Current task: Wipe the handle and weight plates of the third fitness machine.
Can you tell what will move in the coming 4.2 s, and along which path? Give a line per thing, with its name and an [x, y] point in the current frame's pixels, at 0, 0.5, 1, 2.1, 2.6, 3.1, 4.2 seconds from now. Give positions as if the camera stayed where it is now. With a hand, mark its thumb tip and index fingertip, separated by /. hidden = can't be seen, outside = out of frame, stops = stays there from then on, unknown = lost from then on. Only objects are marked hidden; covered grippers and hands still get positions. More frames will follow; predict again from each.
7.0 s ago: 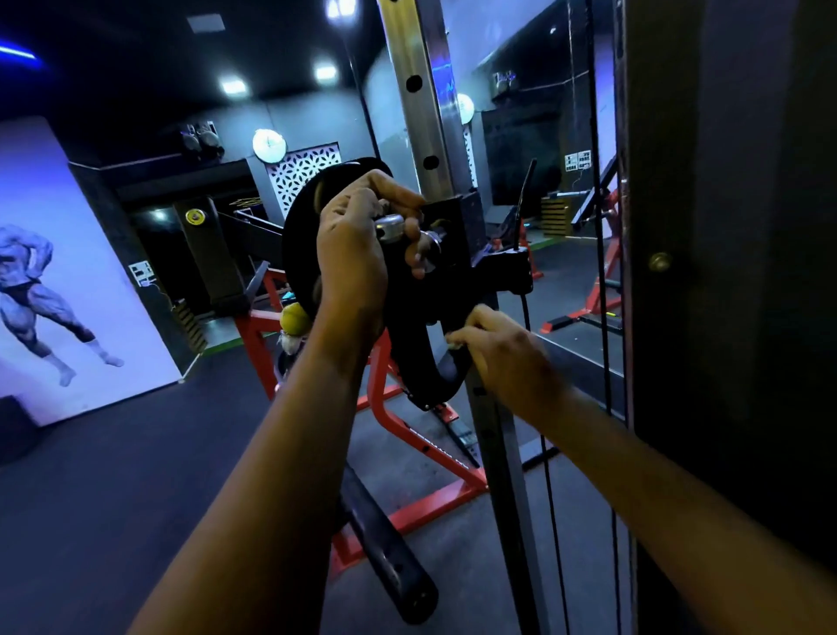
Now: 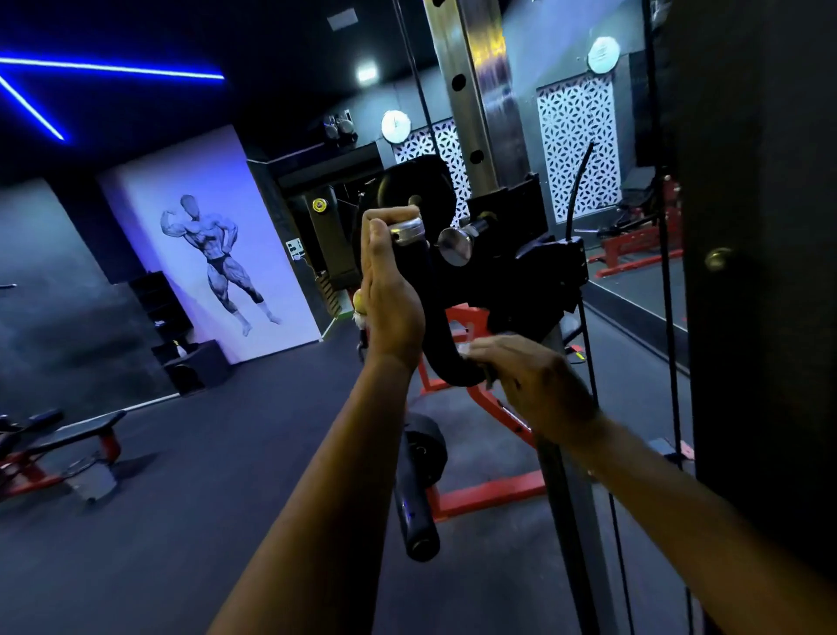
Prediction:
small crumpled grey wipe: hidden [507, 333] [518, 388] [421, 403] hidden hidden [447, 374]

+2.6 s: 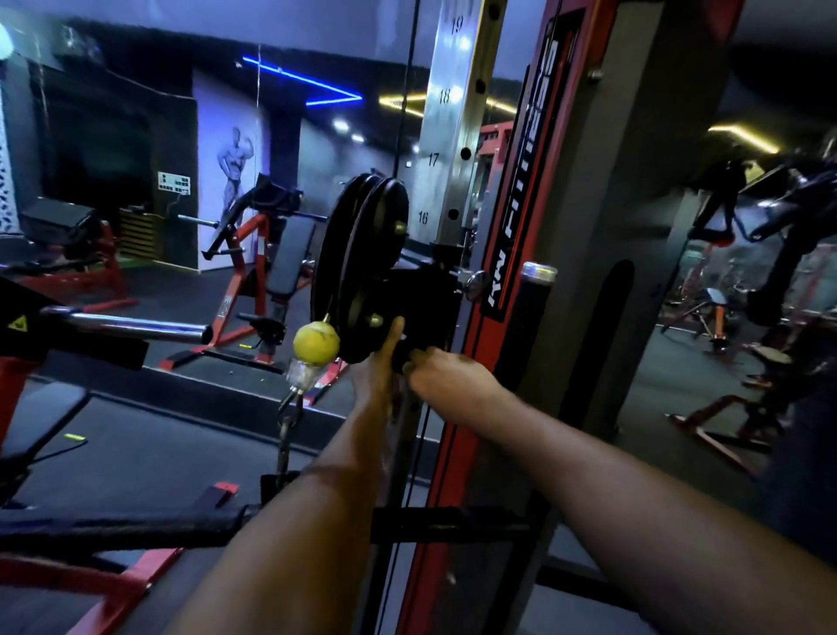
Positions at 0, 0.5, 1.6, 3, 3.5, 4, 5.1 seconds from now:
small crumpled grey wipe: hidden hidden [468, 405] hidden hidden [492, 398] [504, 315]
left hand: [407, 320]/[405, 338] [400, 322]/[401, 335] [402, 327]/[398, 331] [400, 330]/[403, 337] [401, 331]/[402, 332] [403, 331]/[407, 337] [419, 363]/[384, 346]
right hand: [428, 372]/[412, 369] [434, 383]/[422, 385] [458, 393]/[457, 403] [429, 372]/[424, 370] [431, 380]/[421, 372] [482, 378]/[492, 402] [519, 329]/[513, 331]

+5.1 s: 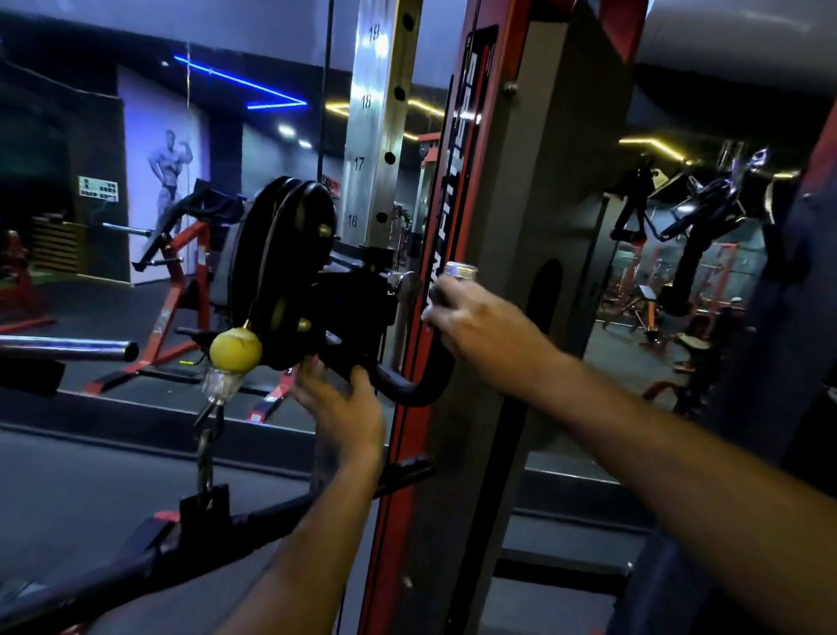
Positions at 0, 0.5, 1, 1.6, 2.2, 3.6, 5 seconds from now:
small crumpled grey wipe: [430, 313] [425, 312] [412, 375] [433, 299] [446, 270] [381, 358] [398, 493]
black straight cable bar: [216, 546] [216, 546] [216, 546] [216, 546] [216, 546] [202, 542] [198, 546]
left hand: [353, 366]/[317, 350] [403, 371]/[411, 386] [402, 368]/[407, 382] [404, 366]/[413, 382] [403, 368]/[412, 388] [355, 456]/[361, 467] [372, 537]/[368, 499]
right hand: [446, 326]/[440, 328] [437, 312]/[436, 325] [436, 399]/[420, 391] [447, 318]/[429, 308] [457, 304]/[433, 281] [371, 380]/[363, 352] [388, 489]/[385, 485]

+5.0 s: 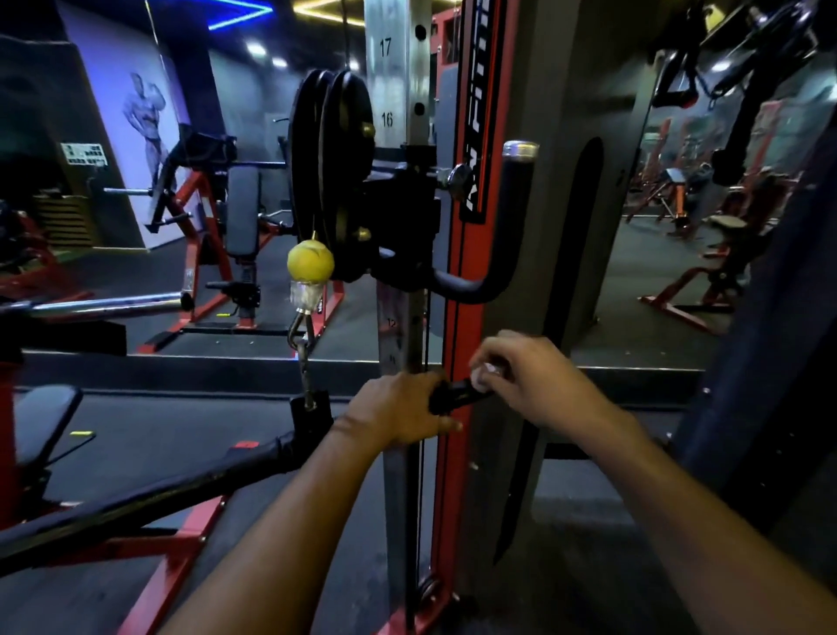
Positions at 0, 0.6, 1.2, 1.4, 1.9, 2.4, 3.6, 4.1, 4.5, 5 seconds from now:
small crumpled grey wipe: [484, 377] [522, 414] [524, 390] [512, 392] [518, 387] [571, 422] [586, 446] [577, 441] [575, 437] [598, 430]
black straight cable bar: [307, 446] [323, 443] [337, 433] [332, 438] [357, 444] [393, 445] [408, 448] [409, 447] [406, 446] [431, 437]
left hand: [460, 420]/[447, 391] [466, 425]/[459, 403] [475, 423]/[471, 379] [473, 415]/[461, 400] [500, 424]/[477, 413] [526, 440]/[511, 436] [531, 454]/[528, 445] [530, 465]/[533, 450] [532, 445]/[520, 438] [550, 437]/[532, 434]
right hand: [474, 375]/[470, 372] [521, 424]/[514, 404] [535, 401]/[522, 393] [522, 407]/[508, 396] [528, 392]/[510, 377] [580, 433]/[560, 403] [605, 463]/[581, 450] [576, 437]/[563, 455] [599, 462]/[574, 447] [592, 426]/[578, 428]

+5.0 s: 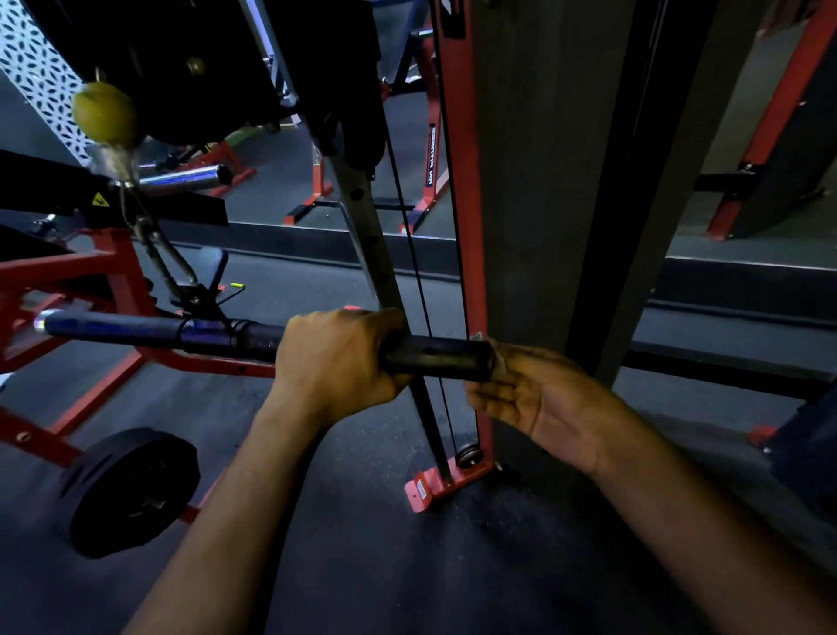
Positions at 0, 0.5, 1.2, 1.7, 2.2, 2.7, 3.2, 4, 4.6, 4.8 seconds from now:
small crumpled grey wipe: [493, 359] [484, 345] [419, 294] [456, 278] [452, 256] [451, 256] [411, 276] [431, 271] [378, 296] [434, 295]
black straight cable bar: [216, 336] [213, 334] [188, 327] [175, 331] [187, 347] [226, 349] [226, 342] [177, 347] [161, 346] [145, 347]
left hand: [422, 356]/[391, 348] [415, 360]/[402, 333] [416, 309]/[412, 273] [350, 324]/[324, 256] [360, 313]/[327, 298] [395, 307]/[361, 287] [399, 305]/[375, 280] [380, 323]/[364, 291] [369, 343]/[361, 300] [361, 343]/[351, 308]
right hand: [484, 352]/[467, 351] [497, 360]/[490, 334] [446, 299]/[438, 273] [458, 271]/[449, 253] [450, 271]/[443, 256] [444, 268]/[440, 253] [407, 282]/[404, 270] [410, 307]/[416, 260] [389, 338]/[369, 305] [451, 305]/[432, 275]

